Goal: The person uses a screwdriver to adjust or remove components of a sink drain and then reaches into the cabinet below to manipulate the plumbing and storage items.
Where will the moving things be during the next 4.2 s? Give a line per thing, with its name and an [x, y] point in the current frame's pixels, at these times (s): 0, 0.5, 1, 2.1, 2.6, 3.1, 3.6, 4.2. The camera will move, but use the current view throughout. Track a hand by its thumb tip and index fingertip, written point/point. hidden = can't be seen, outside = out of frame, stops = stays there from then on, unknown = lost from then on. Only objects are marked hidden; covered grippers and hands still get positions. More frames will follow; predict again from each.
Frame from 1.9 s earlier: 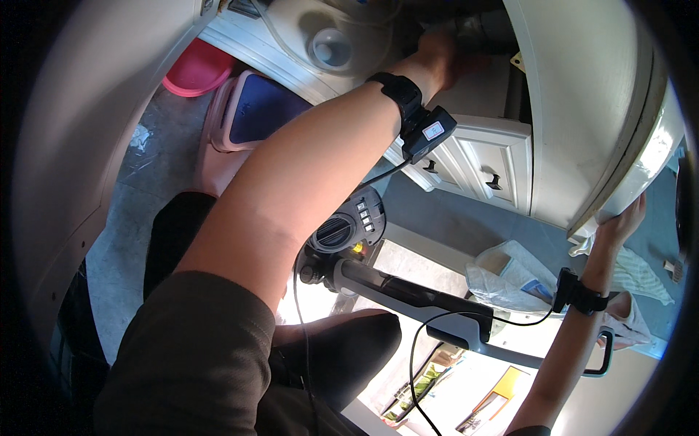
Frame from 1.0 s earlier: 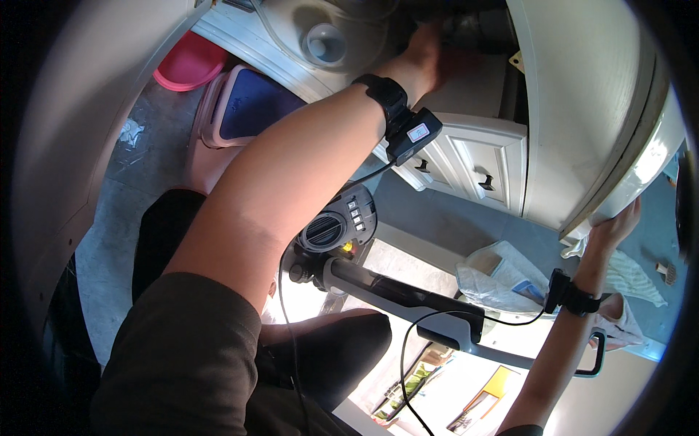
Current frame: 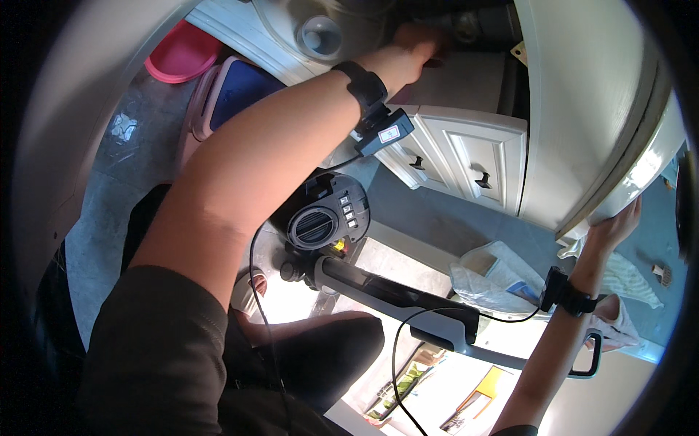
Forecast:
yellow and black screwdriver: hidden [658, 234] [464, 140] [451, 59] [454, 77] stops
left hand: [446, 44]/[448, 39] [412, 13]/[414, 19] [414, 25]/[421, 24] [440, 13]/[453, 24] [437, 15]/[444, 22] [434, 17]/[443, 24] [443, 21]/[454, 31] [443, 27]/[456, 34]
right hand: [631, 189]/[627, 174] [637, 242]/[634, 232] [463, 163]/[442, 175] [443, 55]/[422, 61] [441, 79]/[425, 78] [444, 82]/[426, 80] [447, 82]/[429, 80] [442, 74]/[426, 79]

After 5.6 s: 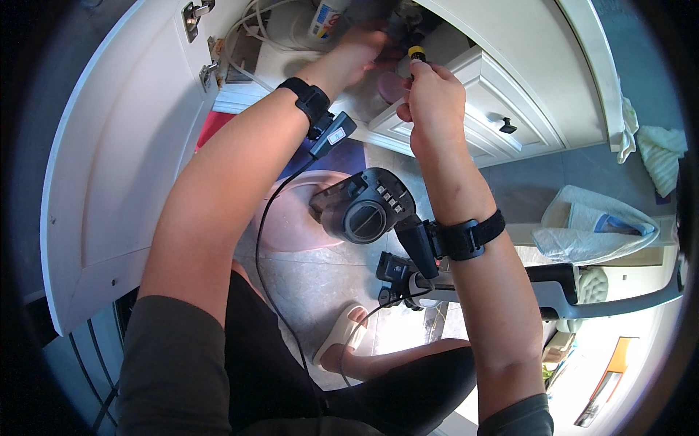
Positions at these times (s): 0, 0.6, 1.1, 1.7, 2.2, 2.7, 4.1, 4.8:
yellow and black screwdriver: [416, 52] [454, 126] [460, 171] [450, 173] [447, 176] [443, 176] [442, 181] [437, 184]
left hand: [396, 36]/[399, 29] [426, 55]/[422, 32] [430, 44]/[419, 17] [430, 39]/[420, 19] [436, 29]/[428, 16] [439, 27]/[433, 19] [426, 33]/[426, 32] [422, 34]/[425, 33]
right hand: [415, 61]/[411, 67] [466, 158]/[451, 147] [470, 212]/[458, 190] [461, 211]/[451, 186] [458, 216]/[447, 193] [453, 217]/[444, 190] [453, 224]/[444, 196] [446, 225]/[437, 198]

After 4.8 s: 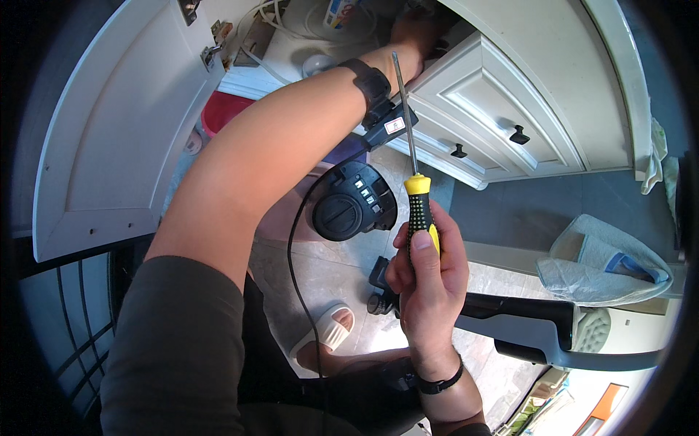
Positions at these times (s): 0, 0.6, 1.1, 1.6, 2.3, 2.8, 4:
yellow and black screwdriver: [417, 185] [410, 182] [408, 181] [403, 181] [430, 185] [426, 184] [414, 186]
left hand: [435, 29]/[439, 28] [427, 14]/[429, 25] [441, 30]/[438, 26] [443, 25]/[447, 28] [449, 27]/[446, 15] [448, 22]/[437, 10] [434, 12]/[439, 10]
right hand: [419, 234]/[418, 201] [413, 232]/[415, 199] [412, 231]/[414, 197] [409, 230]/[410, 196] [433, 240]/[433, 200] [427, 239]/[429, 200] [416, 244]/[420, 203]

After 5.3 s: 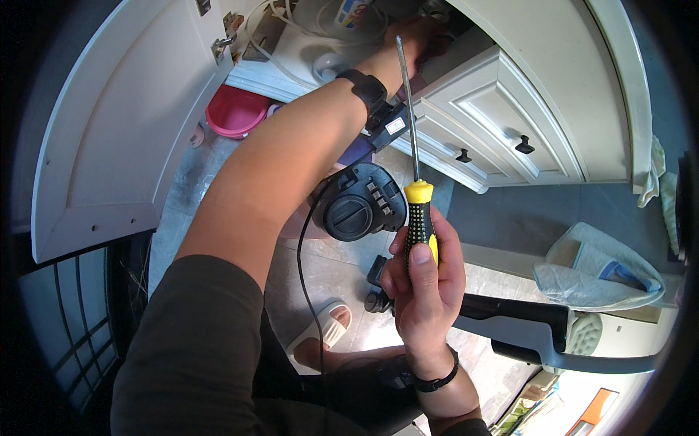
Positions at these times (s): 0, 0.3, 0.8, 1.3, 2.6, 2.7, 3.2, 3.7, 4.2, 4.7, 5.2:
yellow and black screwdriver: [418, 193] [414, 190] [411, 188] [412, 184] [388, 245] [421, 291] [660, 268] [668, 153] [642, 201] [634, 199] [639, 190]
white debris clump with hair: hidden hidden hidden [403, 22] [189, 142] [171, 147] hidden hidden outside [586, 23] [586, 23]
left hand: [440, 23]/[444, 26] [423, 20]/[430, 25] [410, 20]/[422, 20] [404, 30]/[403, 30] [175, 166]/[202, 151] [155, 181]/[196, 153] unknown
right hand: [421, 247]/[425, 206] [418, 245]/[419, 205] [414, 243]/[417, 202] [413, 241]/[417, 199] [404, 294]/[384, 263] [437, 341]/[416, 306] [658, 318]/[652, 289] unknown

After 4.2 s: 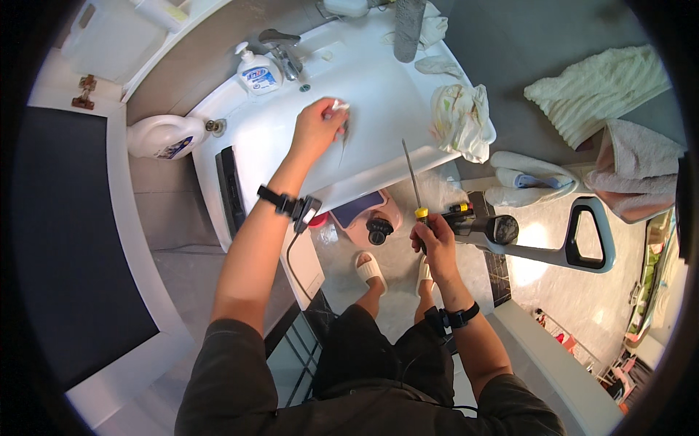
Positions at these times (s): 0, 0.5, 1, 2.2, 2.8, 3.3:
yellow and black screwdriver: [421, 213] [424, 208] [410, 216] [359, 133] hidden hidden
white debris clump with hair: [341, 109] [369, 120] [369, 120] hidden hidden hidden
small round gray drain cap: hidden [313, 145] [322, 233] hidden hidden hidden
left hand: [344, 113]/[345, 110] [325, 128]/[330, 120] [324, 211]/[336, 204] [349, 130]/[350, 126] [348, 107]/[344, 99] [349, 117]/[346, 111]
right hand: [418, 224]/[418, 223] [423, 219]/[421, 216] [409, 230]/[408, 221] [372, 145]/[371, 128] [387, 101]/[384, 80] [401, 99]/[402, 80]

